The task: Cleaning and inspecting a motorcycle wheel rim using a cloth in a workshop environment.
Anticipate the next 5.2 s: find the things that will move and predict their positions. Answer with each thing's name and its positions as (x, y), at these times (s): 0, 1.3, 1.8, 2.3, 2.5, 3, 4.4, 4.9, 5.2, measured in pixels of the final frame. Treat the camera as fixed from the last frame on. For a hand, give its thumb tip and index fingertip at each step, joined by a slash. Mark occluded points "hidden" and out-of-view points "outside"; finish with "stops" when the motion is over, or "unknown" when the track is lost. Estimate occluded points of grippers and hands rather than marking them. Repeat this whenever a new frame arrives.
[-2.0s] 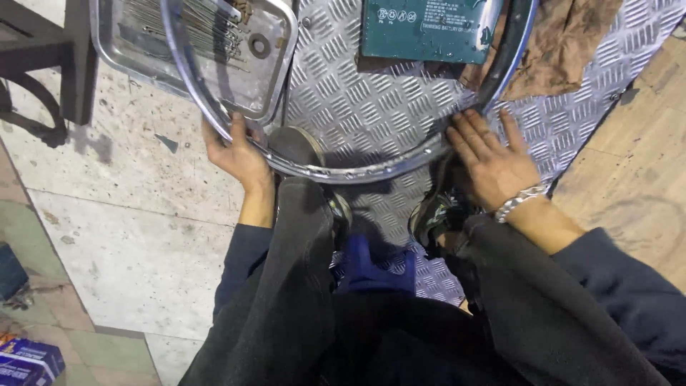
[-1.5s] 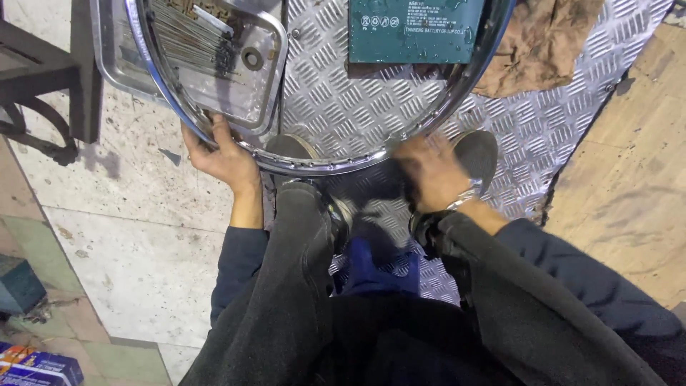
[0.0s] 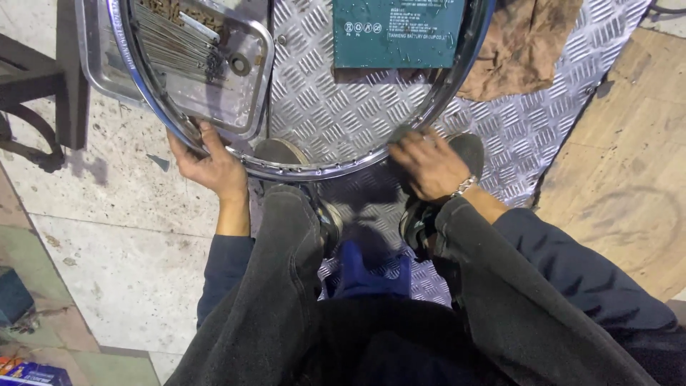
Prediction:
chrome motorcycle wheel rim: (302, 11) (364, 54) (387, 72) (380, 83) (386, 105) (388, 90) (385, 109) (383, 103) (388, 107)
small dark scouring cloth: (399, 135) (448, 165) (461, 161) (405, 192) (398, 217) (344, 193) (386, 199) (378, 200) (400, 201)
left hand: (201, 120)/(169, 112) (260, 152)/(253, 159) (294, 175)/(265, 164) (297, 226)/(289, 198) (344, 247)/(348, 222) (354, 221)/(355, 200) (392, 210)/(388, 201) (387, 211)/(380, 204) (403, 210)/(398, 205)
right hand: (405, 171)/(390, 144) (441, 184)/(447, 169) (465, 171)/(470, 170) (424, 229)/(403, 198) (416, 232)/(405, 199) (412, 209)/(420, 179) (406, 208)/(430, 187) (407, 205)/(428, 185) (411, 207)/(431, 192)

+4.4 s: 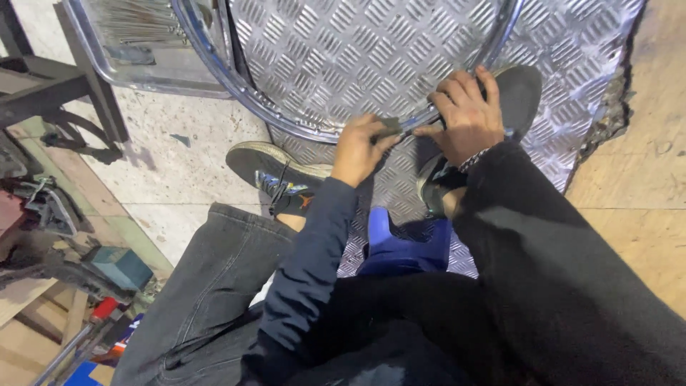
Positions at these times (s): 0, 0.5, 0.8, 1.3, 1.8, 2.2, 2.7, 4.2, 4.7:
chrome motorcycle wheel rim: (345, 5) (348, 1) (351, 2) outside outside outside outside outside outside
small dark scouring cloth: (388, 128) (375, 129) (402, 124) (366, 131) (398, 121) (419, 120) (445, 103) hidden hidden
left hand: (398, 139)/(392, 129) (388, 140)/(378, 134) (408, 135)/(401, 131) (382, 143)/(372, 140) (418, 131)/(412, 126) (435, 123)/(430, 122) (460, 109)/(455, 104) outside outside
right hand: (406, 131)/(434, 96) (411, 128)/(438, 97) (414, 129)/(439, 104) (509, 51)/(516, 34) (510, 45)/(510, 44) (507, 48)/(501, 45) (533, 45)/(499, 52) (471, 76)/(498, 62) (470, 76)/(498, 64)

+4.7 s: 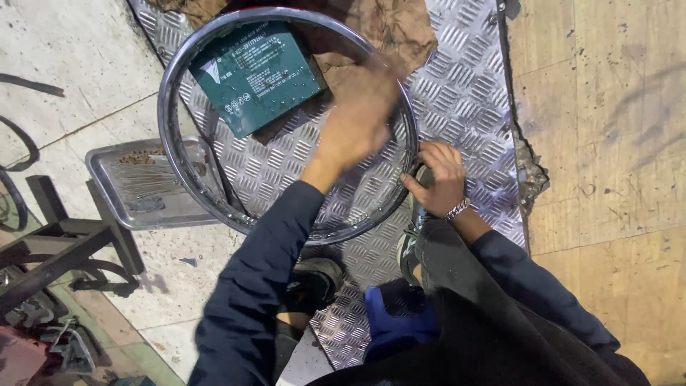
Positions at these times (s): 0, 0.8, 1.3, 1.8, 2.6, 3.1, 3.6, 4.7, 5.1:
left hand: (380, 107)/(393, 69) (357, 103)/(390, 59) (339, 85)/(339, 26) (383, 126)/(406, 102) (357, 103)/(392, 74) (383, 149)/(425, 140) (388, 142)/(422, 116) (335, 59)/(301, 5) (401, 155)/(431, 143)

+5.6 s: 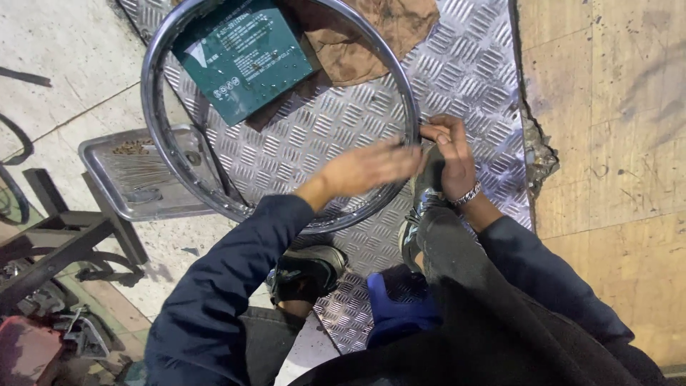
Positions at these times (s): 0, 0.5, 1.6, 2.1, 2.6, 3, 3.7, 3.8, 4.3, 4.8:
chrome motorcycle wheel rim: (281, 107) (280, 105) (286, 112) (287, 114) (286, 117) (286, 116) (289, 114) stops
small dark scouring cloth: hidden hidden (180, 1) (157, 30) (166, 26) (154, 40) (136, 61) (134, 64) (159, 19) hidden
left hand: (390, 170)/(422, 165) (378, 146)/(424, 150) (256, 34)/outside (202, 34)/(147, 10) (217, 35)/(160, 8) (307, 20)/outside (235, 37)/(176, 5) (184, 64)/(125, 54) (227, 36)/(162, 12) (274, 20)/outside
right hand: (441, 136)/(431, 125) (440, 134)/(425, 120) (404, 151)/(419, 117) stops

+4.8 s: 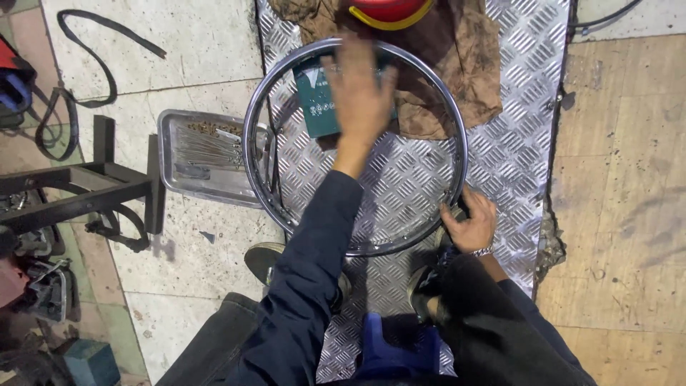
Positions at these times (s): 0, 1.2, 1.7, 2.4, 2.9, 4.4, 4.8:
chrome motorcycle wheel rim: (356, 147) (354, 148) (354, 147) (337, 158) (319, 150) (324, 158) (327, 155)
left hand: (391, 72)/(363, 42) (433, 110)/(432, 69) (396, 79)/(385, 42) (254, 195)/(257, 157) (244, 195)/(220, 171) (269, 220)/(251, 208) (271, 219)/(255, 207)
right hand: (441, 208)/(463, 184) (441, 209)/(458, 188) (441, 209)/(460, 187) (354, 303)/(354, 275) outside (252, 146)/(237, 108) (252, 157)/(239, 119)

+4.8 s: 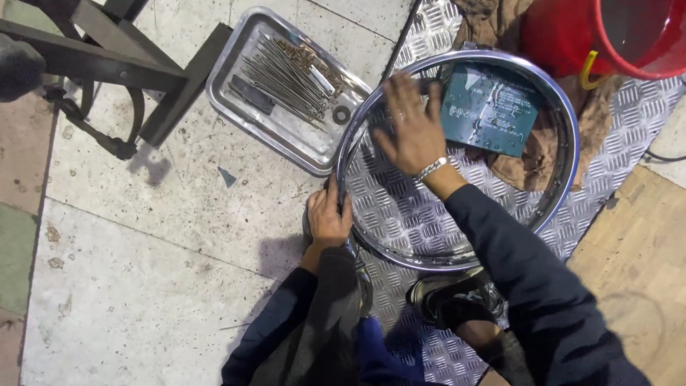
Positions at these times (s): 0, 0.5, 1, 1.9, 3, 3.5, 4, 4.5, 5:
left hand: (349, 194)/(333, 172) (348, 194)/(334, 173) (354, 200)/(339, 191) (349, 197)/(337, 191) (350, 200)/(338, 196) (347, 196)/(337, 193) (349, 196)/(339, 192) stops
right hand: (379, 123)/(394, 77) (377, 152)/(367, 102) (367, 171)/(339, 139) (371, 179)/(325, 172) (386, 140)/(362, 107) (405, 124)/(383, 75) (401, 135)/(364, 109) (390, 120)/(399, 66) (518, 129)/(567, 110)

